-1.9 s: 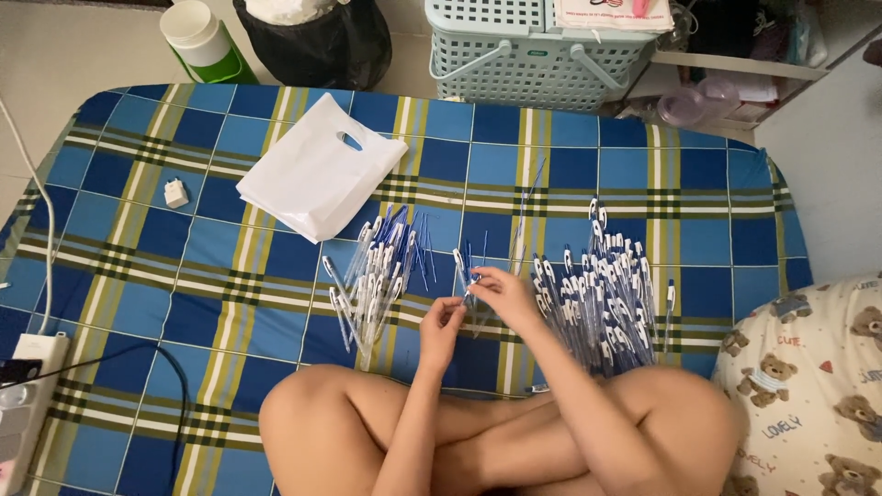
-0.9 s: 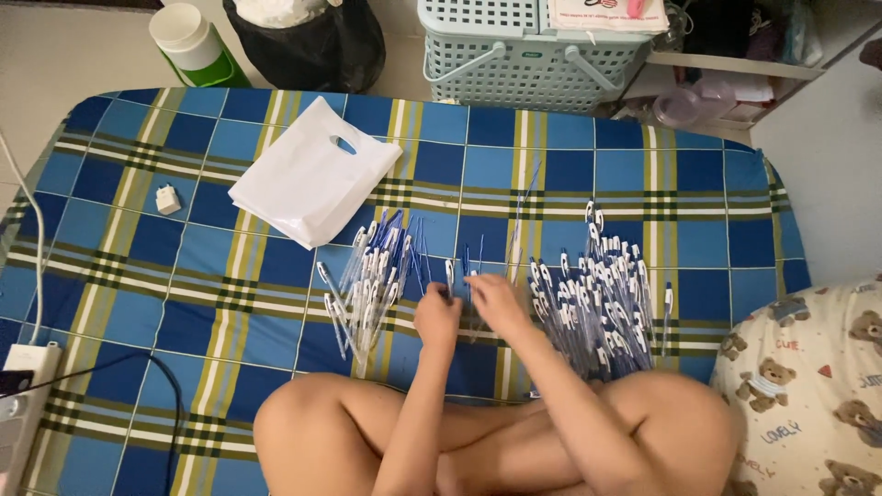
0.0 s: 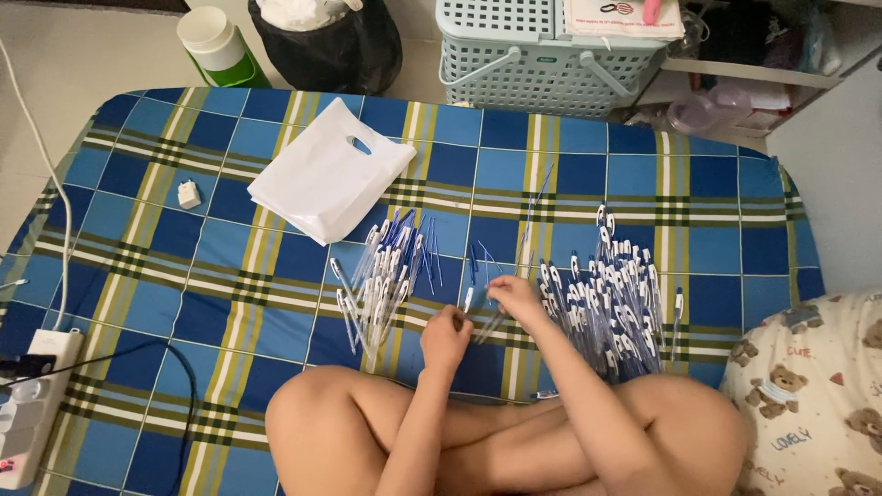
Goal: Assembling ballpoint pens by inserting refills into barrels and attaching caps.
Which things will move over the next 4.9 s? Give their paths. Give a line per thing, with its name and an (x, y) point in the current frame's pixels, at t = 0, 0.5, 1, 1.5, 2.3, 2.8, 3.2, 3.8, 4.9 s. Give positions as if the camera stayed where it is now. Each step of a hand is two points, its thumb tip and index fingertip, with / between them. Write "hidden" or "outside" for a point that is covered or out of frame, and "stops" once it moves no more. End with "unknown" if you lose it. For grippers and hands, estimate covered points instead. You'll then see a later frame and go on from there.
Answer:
clear pen barrel with white clip: (467, 303) (476, 304) (474, 301) (465, 298) (454, 284) (471, 295) (474, 296) (477, 297) (482, 303)
blue pen cap: (474, 267) (474, 267) (474, 267) (474, 267) (464, 294) (491, 274) (490, 277) (488, 280) (497, 288)
thin blue ink refill: (487, 270) (501, 257) (499, 262) hidden hidden hidden hidden hidden hidden
left hand: (466, 322)/(463, 320) (470, 319)/(470, 318) (469, 316)/(469, 313) (468, 308)/(468, 303) (451, 300)/(457, 287) (467, 304)/(472, 300) (470, 306)/(475, 301) stops
right hand: (489, 294)/(488, 286) (486, 278)/(490, 274) (486, 282)/(485, 279) (492, 271)/(482, 269) (475, 303)/(474, 301) (497, 264)/(497, 261) (498, 264)/(499, 265) (495, 266)/(496, 267) (503, 273)/(499, 278)

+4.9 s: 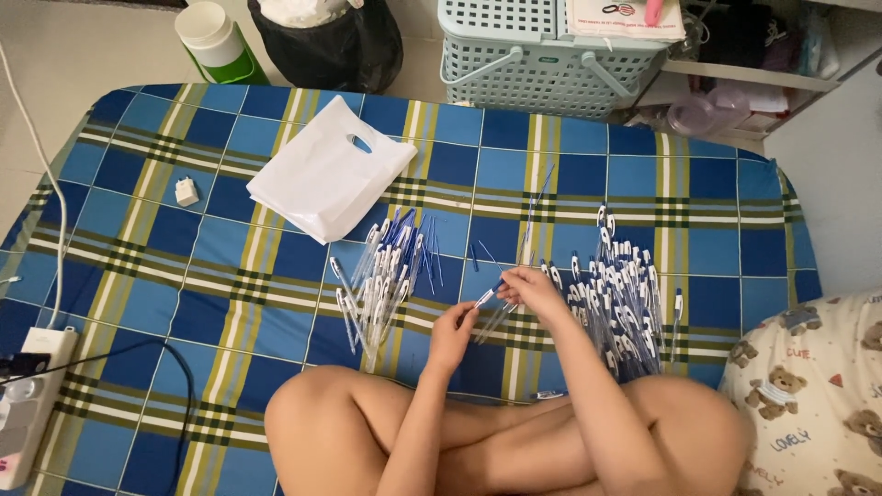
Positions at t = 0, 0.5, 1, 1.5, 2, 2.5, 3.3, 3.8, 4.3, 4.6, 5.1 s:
clear pen barrel with white clip: (495, 312) (495, 312) (495, 312) (495, 312) (499, 305) (482, 294) (488, 295) (471, 246) (480, 195) (476, 219) (464, 260)
thin blue ink refill: (487, 251) (487, 251) (487, 251) (487, 251) (487, 251) (510, 243) (514, 255) (548, 234) (557, 326) (538, 315) (529, 319)
left hand: (473, 308)/(477, 304) (473, 307)/(478, 304) (474, 307)/(479, 302) (494, 331)/(482, 311) (489, 328)/(482, 315) (476, 317)/(471, 316) (479, 317)/(474, 315) (456, 262)/(453, 259) (452, 207)/(454, 210) (449, 234)/(451, 236) (453, 269)/(449, 271)
right hand: (502, 271)/(498, 276) (490, 285)/(489, 284) (477, 291)/(477, 275) (599, 287)/(599, 277) (514, 267)/(509, 262) (508, 256)/(510, 247) (517, 256)/(513, 249) (535, 247)/(533, 242) (557, 335)/(550, 333) (533, 326)/(528, 320) (521, 319)/(519, 314)

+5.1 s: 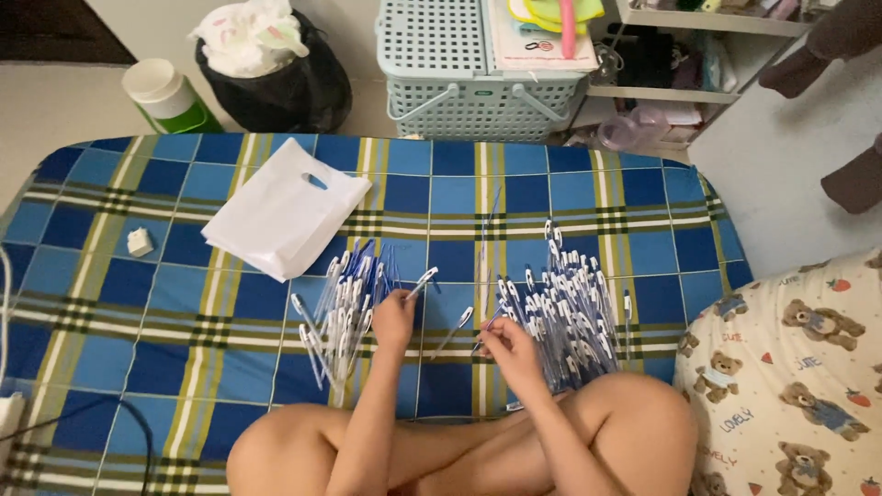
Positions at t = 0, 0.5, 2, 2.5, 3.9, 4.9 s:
clear pen barrel with white clip: (422, 282) (444, 318) (433, 319) (438, 322) (443, 312) (445, 310)
blue pen cap: (433, 280) (433, 280) (433, 280) (433, 280) (433, 280) (465, 287)
thin blue ink refill: (487, 332) (457, 334) (462, 319) (465, 318) hidden hidden
left hand: (416, 293)/(412, 295) (444, 331)/(442, 339) (447, 343)/(443, 341) (445, 333)/(444, 338) (440, 333)/(444, 335) (438, 328)/(443, 319)
right hand: (483, 334)/(480, 329) (451, 328)/(451, 326) (454, 316)/(455, 314) (461, 307)/(462, 307) (458, 299)/(453, 292) (468, 280)/(469, 269)

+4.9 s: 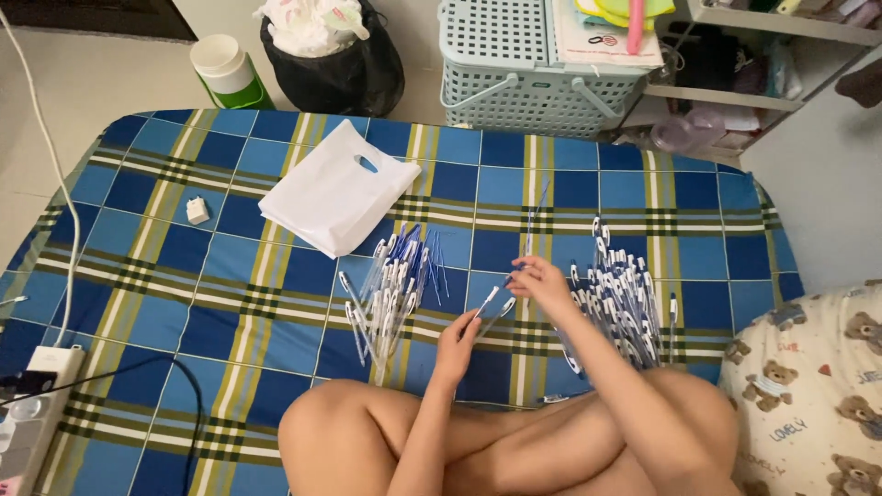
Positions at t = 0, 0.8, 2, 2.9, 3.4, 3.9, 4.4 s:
clear pen barrel with white clip: (502, 313) (502, 313) hidden (497, 306) (496, 317) (474, 303) (474, 304)
blue pen cap: (509, 280) (509, 288) (501, 300) hidden hidden hidden hidden
thin blue ink refill: hidden hidden hidden hidden (534, 281) (510, 295) (505, 296)
right hand: (512, 273)/(512, 262) (516, 273)/(516, 274) (501, 292)/(499, 292) (557, 279)/(559, 279) (526, 291)/(537, 306) (512, 297)/(512, 287) (504, 296)/(507, 289)

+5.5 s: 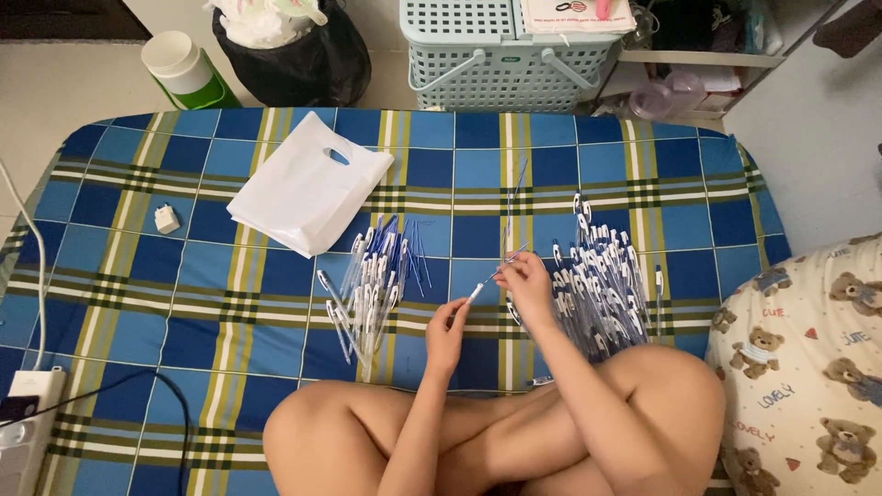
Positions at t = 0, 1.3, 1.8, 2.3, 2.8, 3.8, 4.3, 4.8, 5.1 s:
clear pen barrel with white clip: (471, 296) (455, 288) (414, 286) (459, 291) (469, 298) (470, 304) (469, 301) hidden hidden
blue pen cap: hidden hidden hidden (476, 263) (481, 281) (480, 294) hidden hidden hidden
left hand: (466, 302)/(470, 299) (449, 296)/(454, 290) (412, 299)/(416, 294) (452, 300)/(455, 295) (462, 305)/(464, 302) (462, 307)/(465, 305) (461, 307)/(464, 303) stops
right hand: (502, 265)/(508, 255) (472, 265)/(473, 251) (418, 276)/(422, 273) (473, 270)/(474, 254) (484, 269)/(488, 265) (477, 292)/(479, 290) (474, 288)/(473, 290) (563, 257)/(568, 258) (569, 250)/(575, 247)

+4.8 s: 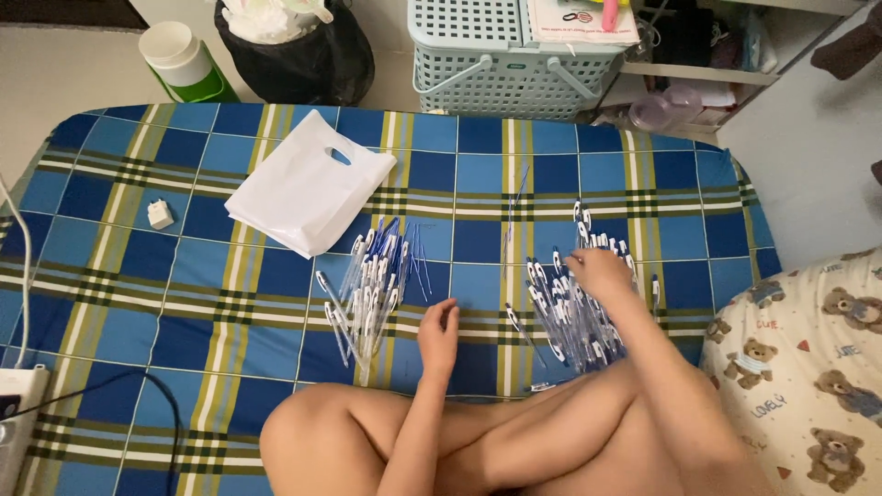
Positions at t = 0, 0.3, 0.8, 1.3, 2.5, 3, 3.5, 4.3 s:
clear pen barrel with white clip: hidden hidden hidden hidden (438, 278) (453, 292) (453, 296) (434, 288)
thin blue ink refill: hidden hidden hidden hidden (456, 245) (478, 270) (475, 274) hidden
left hand: (454, 307)/(454, 300) (457, 308)/(458, 303) (456, 304)/(457, 301) (411, 298)/(408, 284) (429, 306)/(427, 294) (442, 312)/(444, 307) (442, 316)/(443, 313) (425, 310)/(429, 303)
right hand: (563, 263)/(567, 265) (568, 257)/(574, 254) (508, 227)/(514, 228) (507, 233)/(512, 230) (451, 243)/(455, 245) (497, 255)/(499, 259) (495, 255)/(495, 255) (450, 272)/(447, 269)

